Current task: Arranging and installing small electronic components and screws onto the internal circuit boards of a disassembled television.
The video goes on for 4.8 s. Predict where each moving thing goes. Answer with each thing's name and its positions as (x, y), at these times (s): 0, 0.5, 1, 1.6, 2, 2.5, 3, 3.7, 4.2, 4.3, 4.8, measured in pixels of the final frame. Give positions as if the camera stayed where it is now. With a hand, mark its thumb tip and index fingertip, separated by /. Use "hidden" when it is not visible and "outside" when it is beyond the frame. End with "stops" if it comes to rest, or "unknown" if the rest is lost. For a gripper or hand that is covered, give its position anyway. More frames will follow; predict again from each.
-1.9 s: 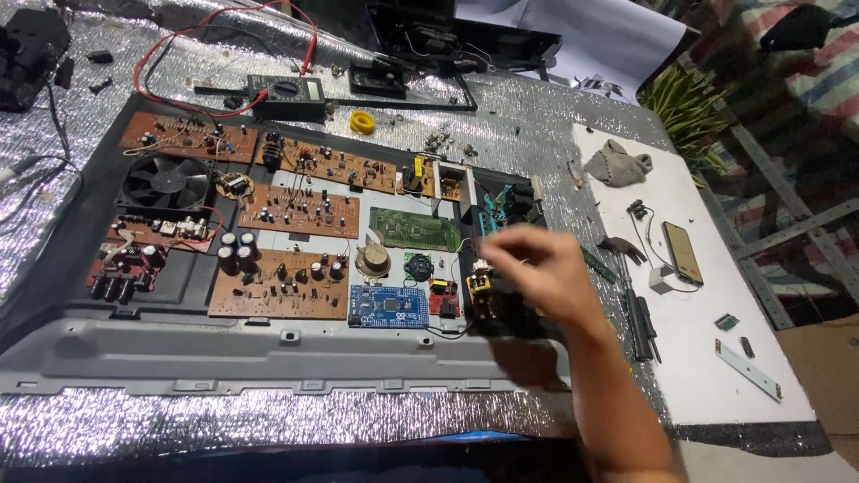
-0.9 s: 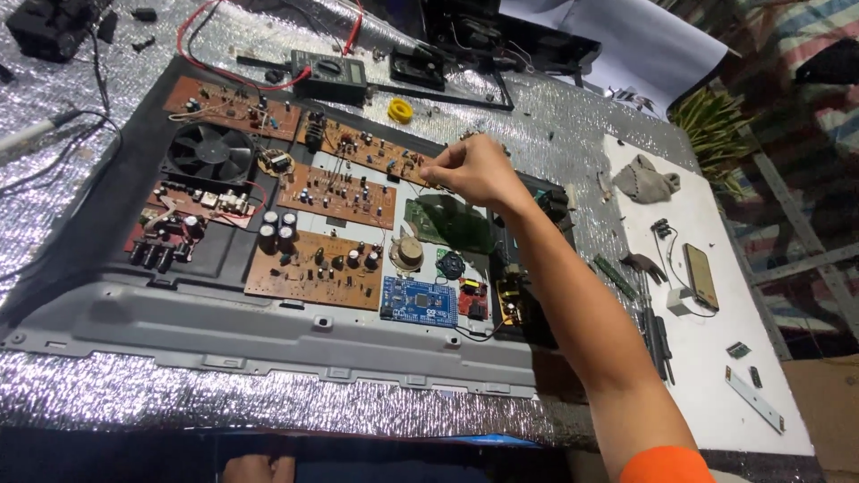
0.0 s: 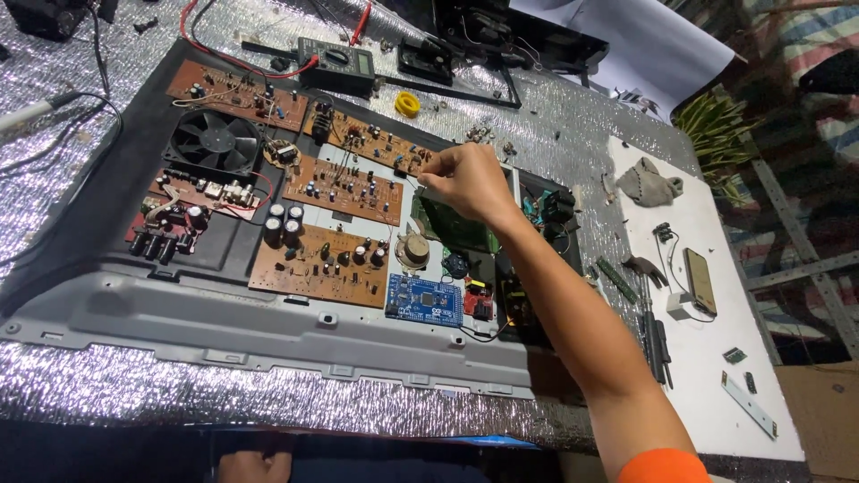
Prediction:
short thin wire: (415, 185) (411, 192) (417, 199) (418, 197) (418, 196) (419, 196) (420, 195) (418, 200) (418, 198) (423, 194) (431, 192)
left hand: (276, 455)/(269, 481) (279, 456)/(277, 470) (397, 442)/(399, 432) (461, 282)/(419, 241) (485, 298)/(438, 253) (487, 305)/(434, 258) (491, 307)/(429, 271) (494, 310)/(427, 283) stops
right hand: (425, 181)/(426, 178) (421, 189)/(421, 188) (430, 192)/(427, 185) (434, 191)/(429, 183) (428, 193)/(427, 187) (425, 191)/(425, 184) (427, 189)/(426, 181) (430, 190)/(427, 183) (429, 189)/(428, 182) (434, 187)/(431, 180) (445, 185)/(443, 185)

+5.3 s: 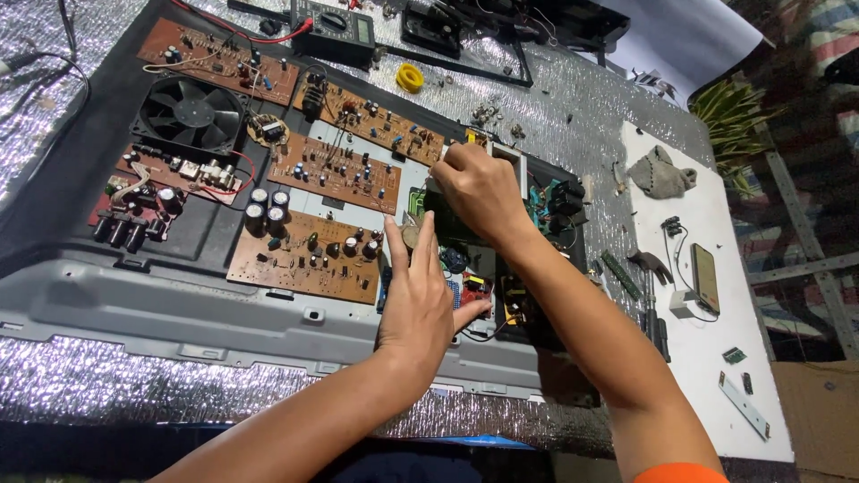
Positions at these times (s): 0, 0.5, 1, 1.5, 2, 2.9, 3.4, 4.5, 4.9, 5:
left hand: (489, 306)/(421, 276) (489, 307)/(423, 271) (489, 306)/(420, 275) (488, 305)/(424, 263) (488, 306)/(422, 269) (487, 305)/(419, 274) (482, 299)/(428, 240) (491, 438)/(476, 384) (351, 468)/(342, 474) (321, 459)/(316, 472)
right hand: (440, 169)/(443, 175) (437, 185)/(436, 185) (433, 183)/(430, 183) (430, 179)/(428, 176) (431, 182)/(428, 180) (420, 182)/(416, 180) (445, 166)/(435, 162) (431, 169)/(431, 167) (430, 159)/(429, 158) (429, 160)/(429, 159)

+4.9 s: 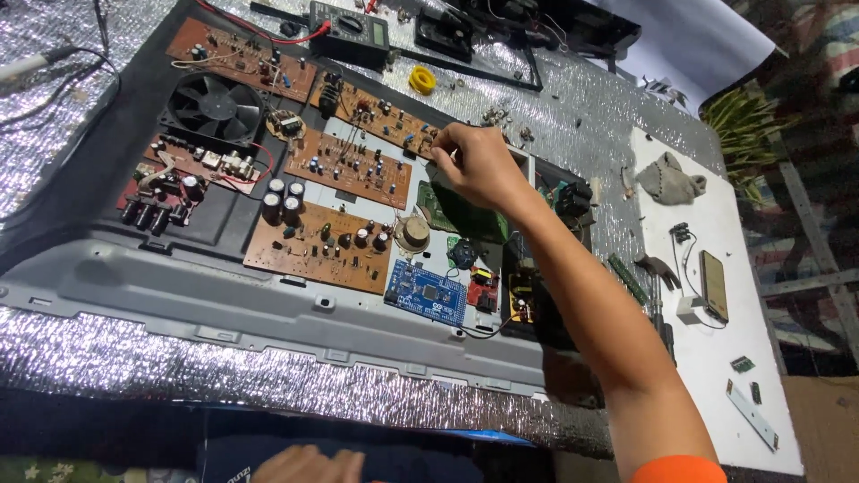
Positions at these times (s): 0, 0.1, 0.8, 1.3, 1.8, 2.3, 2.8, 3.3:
left hand: (353, 459)/(344, 465) (324, 449)/(319, 462) (268, 441)/(268, 448) (266, 437)/(261, 459) stops
right hand: (439, 157)/(438, 156) (438, 157)/(438, 157) (439, 159)/(443, 159) (432, 158)/(438, 158) (433, 156)/(438, 157) (431, 156)/(436, 155) (446, 148)/(442, 142) (453, 197)/(449, 146)

